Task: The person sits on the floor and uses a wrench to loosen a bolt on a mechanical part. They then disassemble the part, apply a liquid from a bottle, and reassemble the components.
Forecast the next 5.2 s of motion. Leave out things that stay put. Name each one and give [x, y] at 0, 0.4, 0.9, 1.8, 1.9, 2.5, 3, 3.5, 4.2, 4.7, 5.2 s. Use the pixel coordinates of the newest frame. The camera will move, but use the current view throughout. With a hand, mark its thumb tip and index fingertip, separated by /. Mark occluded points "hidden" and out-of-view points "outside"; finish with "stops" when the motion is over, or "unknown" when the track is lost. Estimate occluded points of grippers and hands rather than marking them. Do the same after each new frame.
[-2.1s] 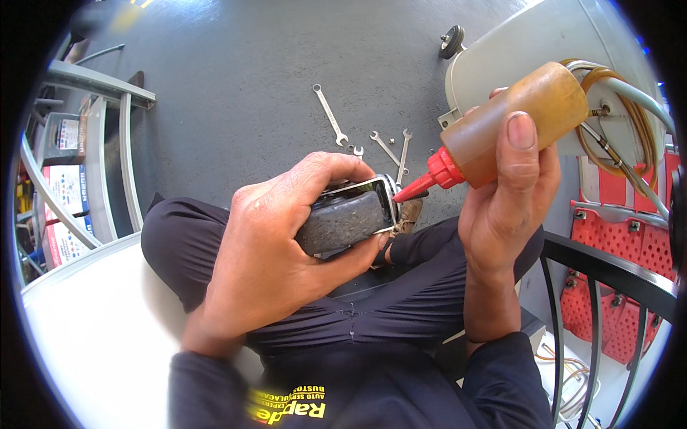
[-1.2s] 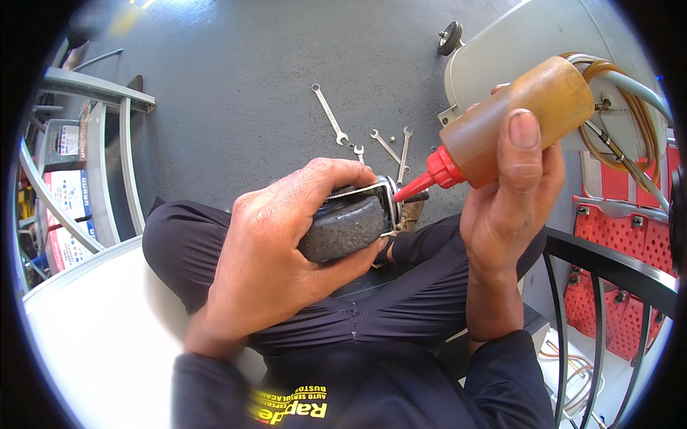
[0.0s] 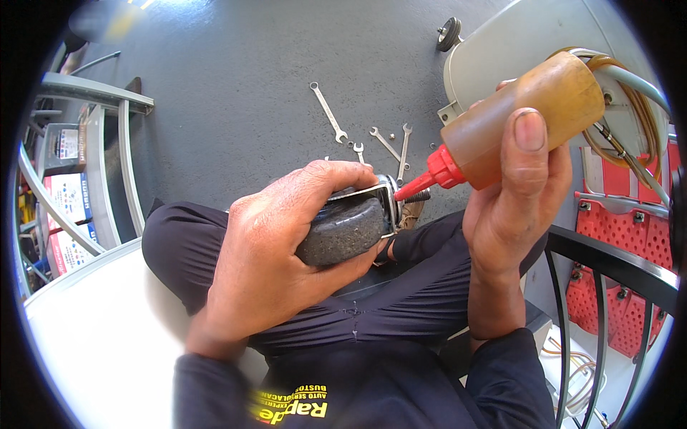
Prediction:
swivel caster wheel with threaded stem: [351, 223] [357, 223] [360, 225] [355, 217] [356, 216] [342, 222] [342, 221] [342, 217] [323, 221] [131, 261] [102, 183]
oil squeeze bottle with red nozzle: [511, 121] [516, 121] [517, 124] [519, 129] [522, 131] [518, 139] [523, 143] [522, 146] [511, 125] [378, 84] [335, 104]

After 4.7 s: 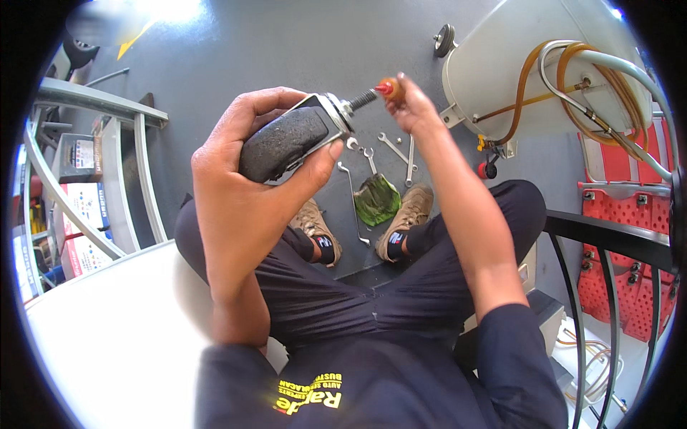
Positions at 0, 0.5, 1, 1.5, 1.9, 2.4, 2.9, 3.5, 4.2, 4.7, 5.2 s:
swivel caster wheel with threaded stem: [296, 136] [207, 131] [203, 139] [223, 182] [278, 152] [271, 144] [278, 151] [300, 157] [419, 125] [475, 124] [434, 125]
oil squeeze bottle with red nozzle: [391, 89] [359, 112] [359, 115] stops
left hand: [329, 150]/[303, 99] [221, 137]/[206, 103] [219, 150]/[200, 109] [244, 204]/[221, 142] [307, 176]/[288, 107] [304, 158]/[283, 94] [309, 174]/[288, 107] [323, 172]/[305, 116] [427, 147]/[415, 96] [467, 140]/[454, 97] [434, 145]/[418, 97]
right hand: [400, 74]/[389, 82] [351, 109]/[338, 114] [307, 9]/[299, 15] [301, 152]/[287, 128] [348, 125]/[356, 111] [343, 105]/[353, 108] [350, 123]/[348, 106] [357, 131]/[359, 120] [448, 101]/[453, 119] [496, 126]/[495, 120] [458, 124]/[459, 113]

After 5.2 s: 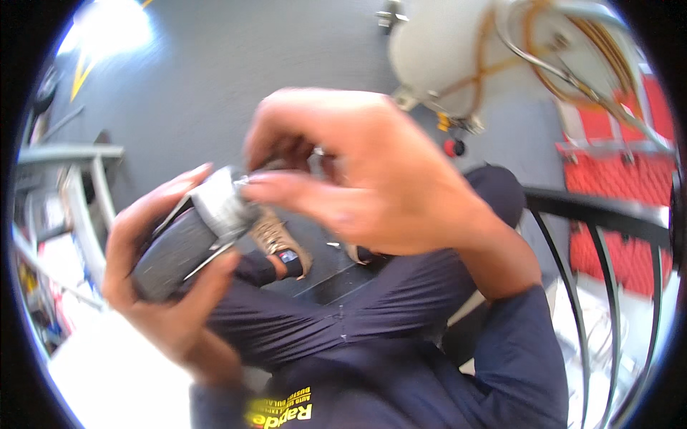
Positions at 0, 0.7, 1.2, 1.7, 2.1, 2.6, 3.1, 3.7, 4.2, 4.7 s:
swivel caster wheel with threaded stem: [193, 236] [97, 312] [88, 314] [97, 318] [101, 315] [99, 310] [92, 309] [88, 301] [88, 293] [85, 292]
left hand: [218, 259]/[160, 190] [111, 332]/[70, 289] [102, 328]/[66, 290] [107, 333]/[73, 299] [109, 331]/[77, 298] [105, 326]/[71, 290] [101, 327]/[65, 285] [100, 321]/[63, 274] [105, 317]/[67, 264] [99, 311]/[66, 263]
right hand: [260, 198]/[266, 169] [114, 295]/[107, 267] [85, 285]/[90, 270] [90, 289]/[102, 279] [85, 277]/[112, 286] [98, 287]/[116, 270] [94, 283]/[109, 268] [93, 268]/[111, 255] [94, 257]/[110, 247] [82, 255]/[101, 240]

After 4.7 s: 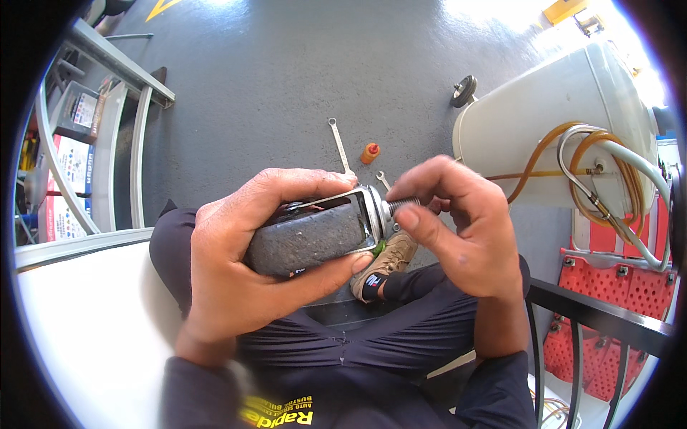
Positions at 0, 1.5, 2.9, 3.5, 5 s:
swivel caster wheel with threaded stem: [318, 233] [296, 232] [321, 230] [380, 197] [355, 237]
left hand: [350, 263]/[334, 186] [338, 265]/[314, 183] [362, 267]/[342, 185] [360, 247]/[351, 191] [361, 226]/[376, 216]
right hand: [399, 200]/[399, 196] [379, 211]/[389, 198] [403, 190]/[417, 216] [408, 171]/[426, 198] [378, 207]/[389, 202]

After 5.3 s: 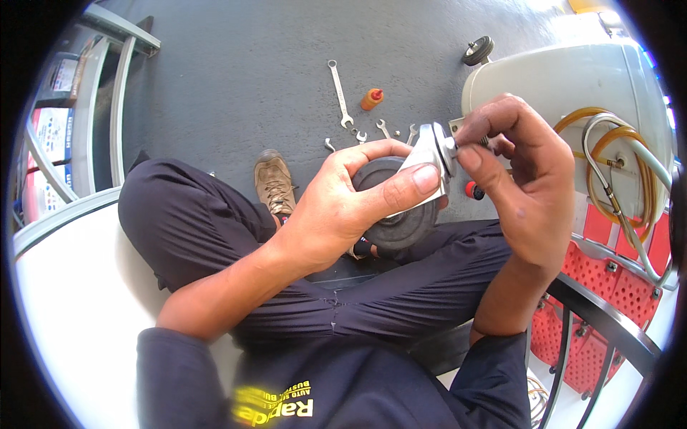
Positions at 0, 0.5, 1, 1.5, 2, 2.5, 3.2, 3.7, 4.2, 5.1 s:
swivel caster wheel with threaded stem: [403, 191] [398, 184] [396, 185] [392, 183] [390, 183] [397, 178] [316, 108] [226, 20] [133, 34] [506, 272]
oil squeeze bottle with red nozzle: [371, 99] [371, 99] [371, 99] [371, 99] [371, 99] [371, 99] [371, 99] [387, 51] outside [565, 117]
left hand: [427, 174]/[424, 158] [430, 171]/[421, 152] [425, 173]/[417, 155] [424, 167]/[399, 138] [425, 174]/[404, 138] [432, 171]/[414, 145] [395, 27]/[353, 30] outside unknown
right hand: [459, 141]/[468, 138] [464, 135]/[465, 122] [459, 132]/[460, 137] [459, 127]/[453, 118] [453, 126]/[455, 124] [457, 133]/[455, 130] [444, 61]/[432, 75] [379, 75]/[347, 79] outside [652, 145]/[611, 104]

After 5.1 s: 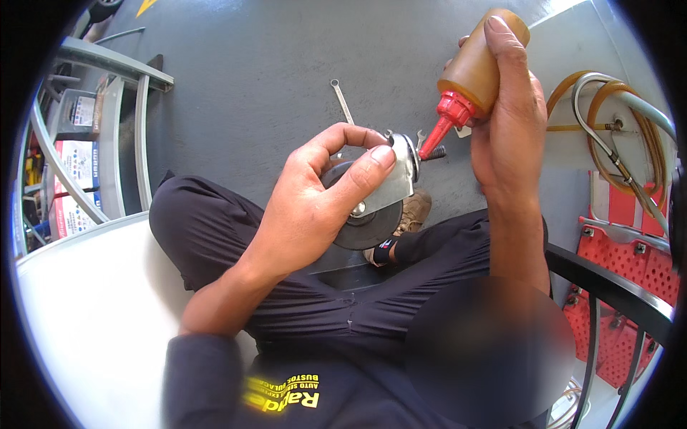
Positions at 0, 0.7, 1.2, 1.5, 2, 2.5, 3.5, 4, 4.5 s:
swivel caster wheel with threaded stem: [372, 193] [365, 177] [362, 173] [363, 171] [365, 168] [366, 164] [362, 159] [370, 171] [373, 165]
oil squeeze bottle with red nozzle: [479, 73] [441, 58] [430, 54] [435, 53] [442, 51] [444, 48] [443, 36] [466, 55] [469, 49]
left hand: [387, 151]/[385, 151] [377, 143]/[378, 140] [375, 139]/[373, 139] [375, 137]/[375, 137] [376, 136]/[376, 135] [382, 133]/[377, 133] [380, 130]/[378, 128] [385, 149]/[385, 138] [388, 143]/[388, 134]
right hand: [498, 33]/[473, 32] [486, 13]/[459, 35] [474, 3]/[447, 28] [481, 3]/[451, 26] [495, 4]/[456, 18] [493, 0]/[456, 19] outside/[463, 2] [502, 28]/[492, 16] [506, 22]/[492, 13]

